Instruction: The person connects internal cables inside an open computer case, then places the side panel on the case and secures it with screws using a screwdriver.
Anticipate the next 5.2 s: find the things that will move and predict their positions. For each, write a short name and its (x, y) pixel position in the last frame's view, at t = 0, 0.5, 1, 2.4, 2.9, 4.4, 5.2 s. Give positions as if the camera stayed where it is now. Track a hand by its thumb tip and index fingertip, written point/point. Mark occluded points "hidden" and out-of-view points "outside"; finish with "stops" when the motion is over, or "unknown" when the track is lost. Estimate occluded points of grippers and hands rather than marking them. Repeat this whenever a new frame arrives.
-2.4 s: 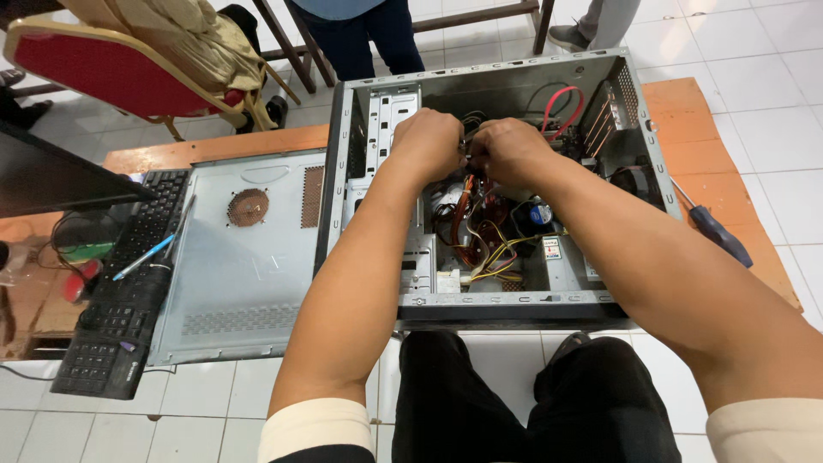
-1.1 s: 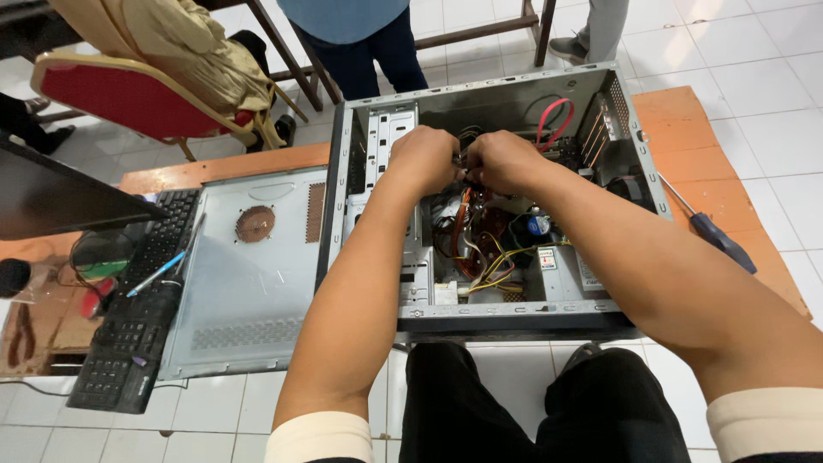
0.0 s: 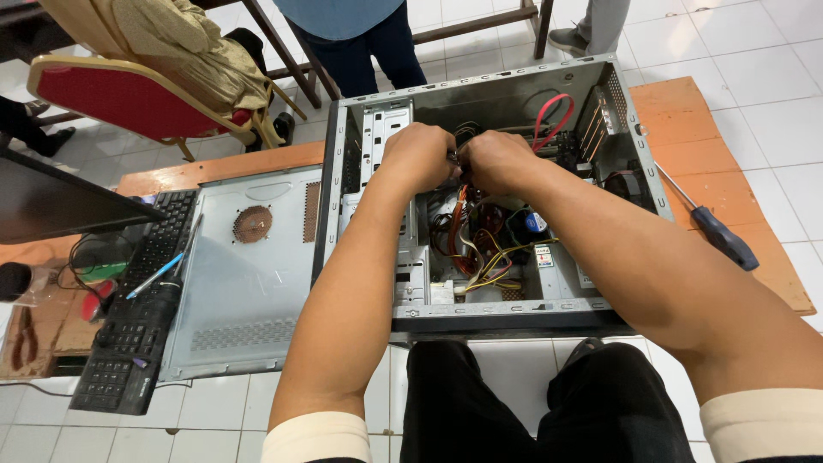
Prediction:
red SATA cable: (554, 116) (554, 116) (554, 116) (514, 165) (502, 172) stops
bundle of dark wires: (462, 145) (463, 147) (462, 147) (483, 137) (479, 141) (493, 155) (496, 150)
left hand: (451, 170)/(453, 155) (453, 171)/(454, 152) (452, 172)/(452, 154) (483, 179)/(485, 177) (442, 118)/(462, 112) (480, 148)/(487, 143) (462, 178)/(462, 185)
right hand: (471, 176)/(469, 172) (480, 173)/(485, 167) (481, 181)/(482, 173) (510, 131)/(531, 130) (515, 93)/(517, 96) (517, 163)/(513, 169) (548, 150)/(545, 157)

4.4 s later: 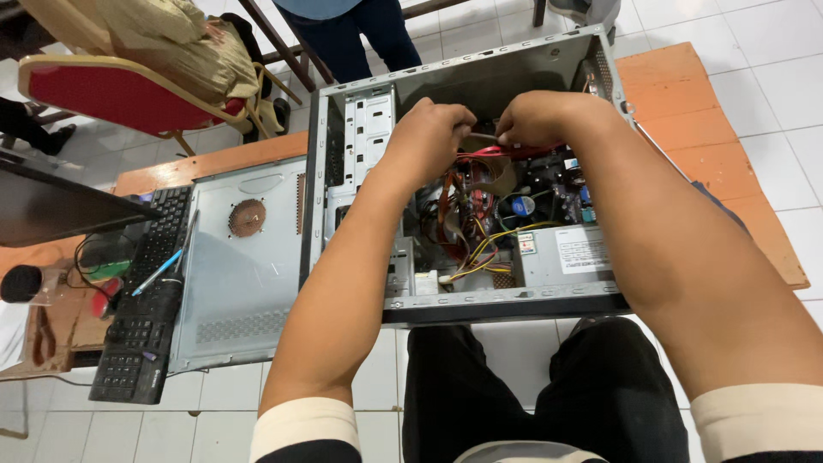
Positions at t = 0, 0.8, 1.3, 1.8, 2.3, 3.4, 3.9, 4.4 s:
bundle of dark wires: (478, 134) (483, 128) (477, 126) (469, 128) (462, 127) stops
left hand: (463, 128)/(471, 123) (450, 159)/(451, 165) (451, 156)/(461, 166) (463, 129)/(474, 108) (438, 122)/(442, 113) (442, 120)/(452, 125) (439, 115)/(437, 112) (439, 112)/(440, 112)
right hand: (503, 142)/(501, 147) (535, 126)/(533, 134) (516, 154)/(507, 165) (509, 165)/(510, 168) (513, 156)/(483, 160) (505, 111)/(500, 110) (489, 121)/(500, 115) (485, 124)/(501, 116)

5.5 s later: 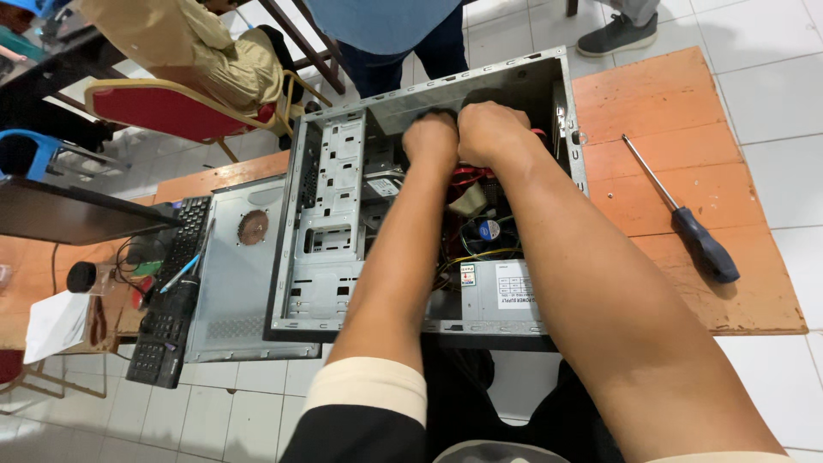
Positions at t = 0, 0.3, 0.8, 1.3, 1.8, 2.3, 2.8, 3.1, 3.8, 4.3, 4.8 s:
bundle of dark wires: (453, 118) (450, 125) (452, 127) (449, 124) (449, 125) (448, 126) (456, 142) (457, 132) (454, 133) (452, 133) (442, 146)
left hand: (448, 133)/(444, 138) (447, 144)/(433, 141) (440, 139)/(431, 137) (440, 137)/(436, 134) (443, 134)/(429, 132) (438, 133)/(432, 135) (440, 134)/(434, 135) (435, 126)/(437, 133) (434, 129)/(438, 138) (434, 132)/(432, 136) (423, 134)/(422, 129)
right hand: (461, 142)/(468, 139) (458, 138)/(469, 135) (456, 137)/(468, 134) (452, 135)/(462, 127) (455, 140)/(462, 131) (461, 141)/(461, 138) (479, 162)/(482, 165) (465, 172)/(476, 169) (457, 174)/(471, 163) (454, 172)/(466, 155) (472, 143)/(482, 142)

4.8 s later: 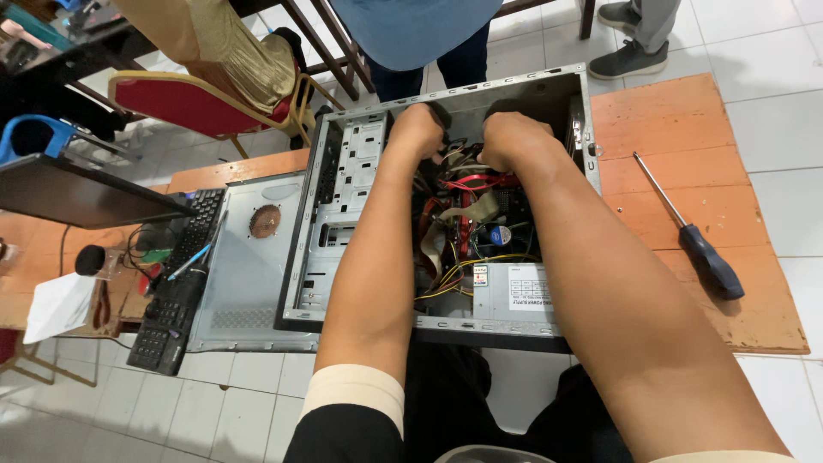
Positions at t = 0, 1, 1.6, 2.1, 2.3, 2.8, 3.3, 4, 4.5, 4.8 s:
bundle of dark wires: (455, 153) (467, 140) hidden hidden hidden hidden hidden hidden hidden hidden
left hand: (438, 141)/(437, 135) (442, 139)/(443, 142) (451, 149)/(445, 148) (449, 140)/(446, 147) (449, 137)/(450, 145) (442, 131)/(447, 142) (448, 143)/(445, 146) (454, 146)/(448, 146) stops
right hand: (485, 151)/(494, 151) (470, 160)/(483, 152) (463, 158)/(475, 144) (468, 163)/(472, 146) (469, 166)/(473, 150) (469, 162)/(474, 149) (463, 157)/(465, 144) (463, 161)/(467, 146) stops

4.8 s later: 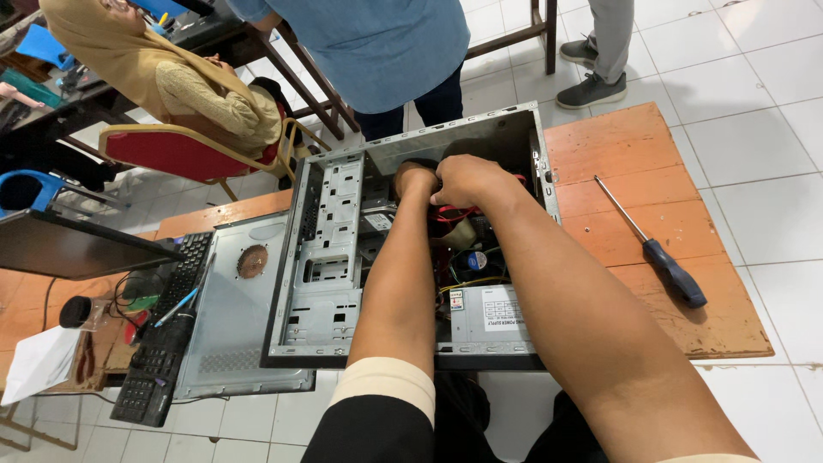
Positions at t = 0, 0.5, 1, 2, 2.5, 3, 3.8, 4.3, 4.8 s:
right hand: (432, 198)/(441, 187) (432, 200)/(439, 184) (433, 201)/(442, 190) (438, 197)/(450, 201) (435, 201)/(449, 200) (432, 202)/(447, 198) (432, 201)/(447, 198) (435, 204)/(449, 203) (437, 171)/(456, 166)

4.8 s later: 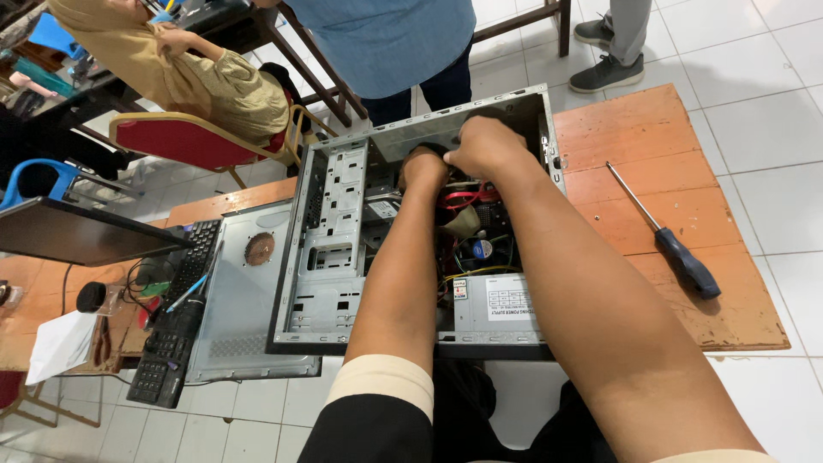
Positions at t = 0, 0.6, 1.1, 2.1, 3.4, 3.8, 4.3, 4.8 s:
left hand: (442, 185)/(431, 172) (435, 166)/(432, 167) (437, 162)/(439, 171) (434, 162)/(439, 168) stops
right hand: (445, 157)/(464, 153) (439, 161)/(460, 143) (433, 173)/(451, 155) (431, 177)/(445, 157) (432, 168)/(449, 151) (432, 174)/(446, 156) stops

